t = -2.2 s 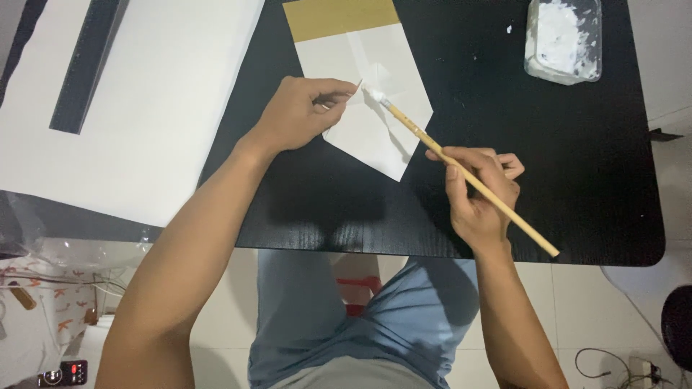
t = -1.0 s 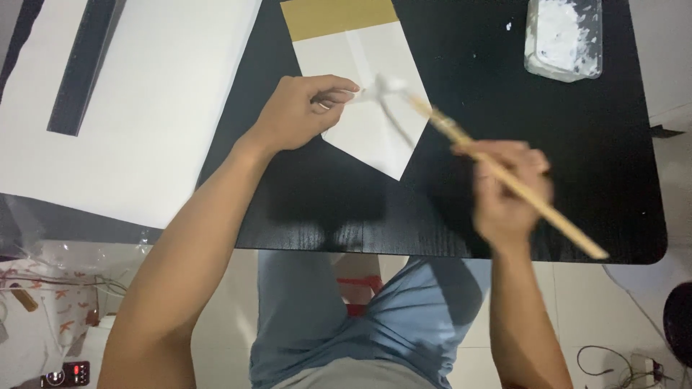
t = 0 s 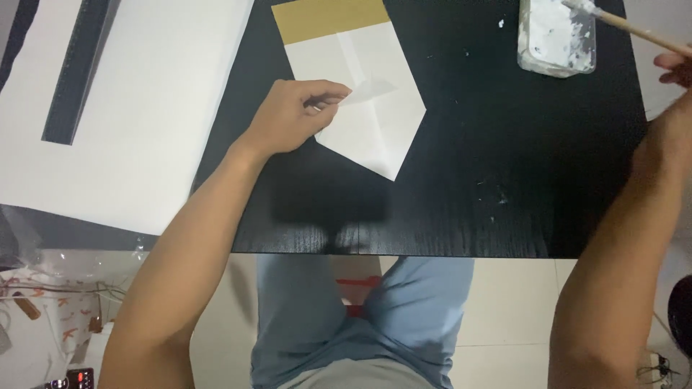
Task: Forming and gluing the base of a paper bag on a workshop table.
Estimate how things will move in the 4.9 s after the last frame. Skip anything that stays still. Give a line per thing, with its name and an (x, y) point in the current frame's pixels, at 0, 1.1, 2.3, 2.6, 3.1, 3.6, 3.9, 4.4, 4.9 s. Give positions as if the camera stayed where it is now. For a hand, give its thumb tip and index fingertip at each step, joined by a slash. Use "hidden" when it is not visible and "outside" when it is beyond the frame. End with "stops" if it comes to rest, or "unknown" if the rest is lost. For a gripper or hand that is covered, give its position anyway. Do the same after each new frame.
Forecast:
wooden glue brush: (653, 38) (478, 168) (451, 178) (533, 148) (551, 121) (536, 84) (533, 67) (530, 65) (531, 55)
left hand: (333, 105)/(348, 95) (334, 105)/(350, 87) (332, 107)/(350, 85) (328, 107)/(350, 90) (316, 112)/(344, 97) stops
right hand: outside/(684, 44) (462, 153)/(455, 140) (431, 162)/(421, 154) (528, 136)/(524, 130) (568, 110)/(550, 119) (538, 63)/(515, 86) (526, 50)/(501, 73) (520, 49)/(499, 70) (515, 41)/(497, 61)

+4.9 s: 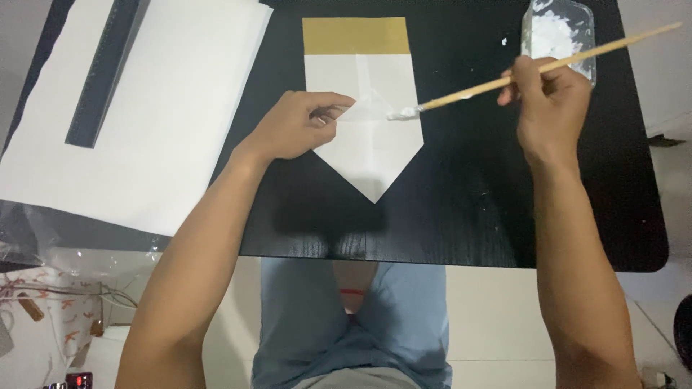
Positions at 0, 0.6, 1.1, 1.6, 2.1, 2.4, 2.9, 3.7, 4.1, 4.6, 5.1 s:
wooden glue brush: (535, 71) (534, 62) (536, 52) (534, 59) (570, 70) (582, 81) (617, 92) (597, 93) stops
left hand: (330, 122)/(353, 107) (330, 122)/(354, 107) (327, 124)/(355, 106) (331, 122)/(354, 106) (330, 124)/(353, 106) (332, 122)/(354, 107) (334, 124)/(360, 123) (329, 134)/(352, 138) (335, 135)/(354, 130) (346, 126)/(357, 110) (350, 134)/(355, 113)
right hand: (519, 59)/(502, 76) (524, 48)/(503, 66) (526, 34)/(501, 53) (522, 43)/(502, 66) (597, 49)/(568, 82) (606, 63)/(583, 82) (608, 89)/(604, 81) (550, 96)/(552, 81) (362, 155)/(366, 117) (359, 157)/(371, 123) (372, 142)/(376, 119)

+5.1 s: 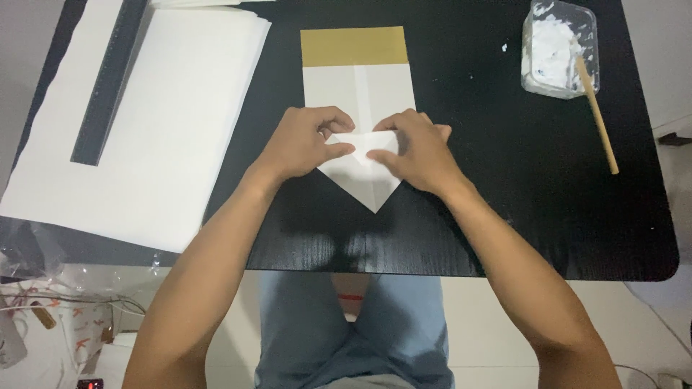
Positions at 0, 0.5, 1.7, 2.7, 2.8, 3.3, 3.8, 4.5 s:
wooden glue brush: (592, 105) (592, 105) (592, 105) (592, 105) (592, 105) (592, 105) (592, 105) (600, 136)
left hand: (349, 146)/(353, 125) (352, 147)/(354, 124) (352, 150)/(353, 128) (361, 153)/(357, 123) (358, 144)/(357, 118) (351, 135)/(360, 118) (346, 128)/(361, 135) (352, 139)/(362, 135)
right hand: (371, 154)/(375, 130) (382, 147)/(384, 121) (387, 139)/(384, 126) (377, 148)/(387, 111) (396, 139)/(391, 117) (404, 159)/(377, 151) (630, 159)/(680, 108) (658, 149)/(626, 137)

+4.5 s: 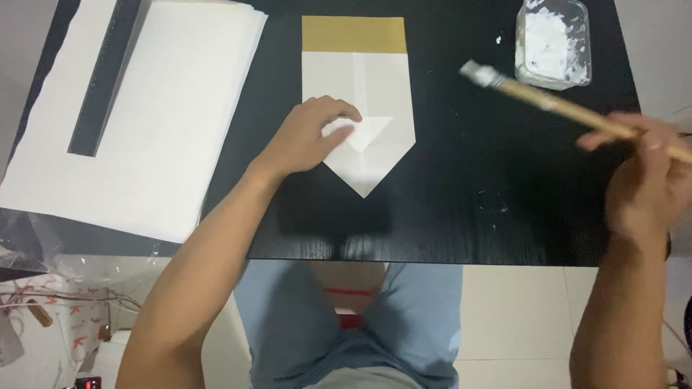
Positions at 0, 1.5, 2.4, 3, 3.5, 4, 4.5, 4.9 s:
white paper bag with gold band: (358, 97) (359, 97) (359, 97) (359, 97) (359, 98) (358, 98) (359, 100) (359, 120)
wooden glue brush: (589, 117) (494, 173) (493, 169) (526, 165) (628, 101) (611, 95) (593, 104) (593, 104)
left hand: (349, 128)/(359, 124) (361, 149)/(357, 154) (370, 147)/(358, 150) (361, 139)/(359, 150) (365, 143)/(362, 107) (366, 143)/(359, 106) (364, 132)/(358, 101) (356, 182)/(370, 145)
right hand: (647, 132)/(616, 122) (502, 169)/(479, 166) (499, 162)/(472, 162) (538, 158)/(513, 158) (683, 145)/(661, 124) (606, 101)/(610, 78) (634, 169)/(654, 131) (503, 214)/(498, 194)

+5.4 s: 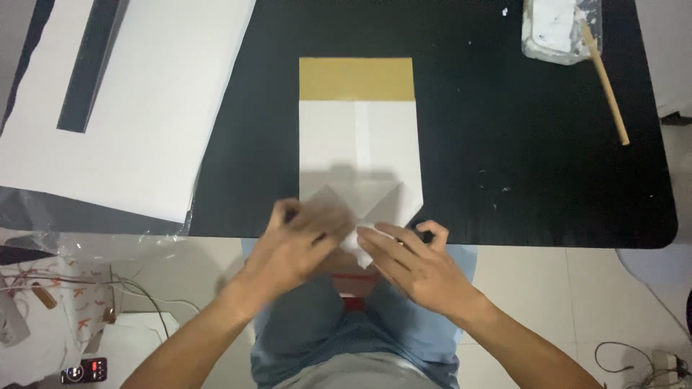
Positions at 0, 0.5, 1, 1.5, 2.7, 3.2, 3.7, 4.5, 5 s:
white paper bag with gold band: (360, 151) (362, 163) (357, 171) (363, 172) (361, 141) (359, 105) (356, 85) stops
wooden glue brush: (602, 76) (602, 76) (602, 76) (602, 76) (602, 76) (602, 76) (602, 76) (672, 30) (671, 43)
left hand: (348, 247)/(349, 229) (329, 249)/(337, 243) (328, 261)/(334, 260) (331, 265)/(337, 260) (337, 213)/(354, 204) (346, 177)/(365, 160) (343, 164)/(353, 138) (340, 176)/(352, 167) (335, 182)/(357, 170)
right hand: (373, 259)/(369, 249) (387, 248)/(383, 244) (390, 253)/(389, 253) (375, 277)/(376, 279) (398, 216)/(389, 214) (366, 207)/(372, 178) (454, 181)/(461, 155) (674, 30)/(672, 31) (658, 39)/(655, 37)

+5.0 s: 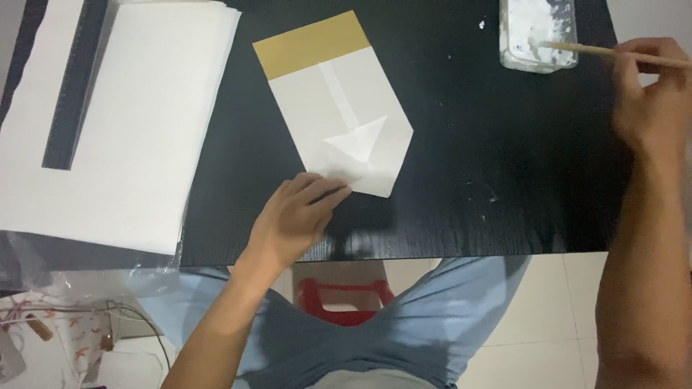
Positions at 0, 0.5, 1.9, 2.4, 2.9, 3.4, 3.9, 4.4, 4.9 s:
wooden glue brush: (640, 57) (632, 46) (534, 181) (534, 179) (532, 191) (534, 186) (540, 174) (536, 177) (506, 187)
left hand: (324, 204)/(346, 192) (327, 205)/(346, 191) (353, 202)/(380, 191) (352, 202)/(380, 193) (358, 199)/(372, 190) (350, 196)/(371, 192) (350, 199)/(372, 192) (327, 205)/(351, 191) (317, 201)/(342, 190)
right hand: (629, 50)/(626, 48) (687, 92)/(670, 95) (543, 177)/(534, 175) (536, 176)/(528, 173) (532, 191)/(522, 187) (530, 185)/(522, 182) (533, 175)/(524, 172) (546, 179)/(537, 173) (487, 191)/(479, 185)

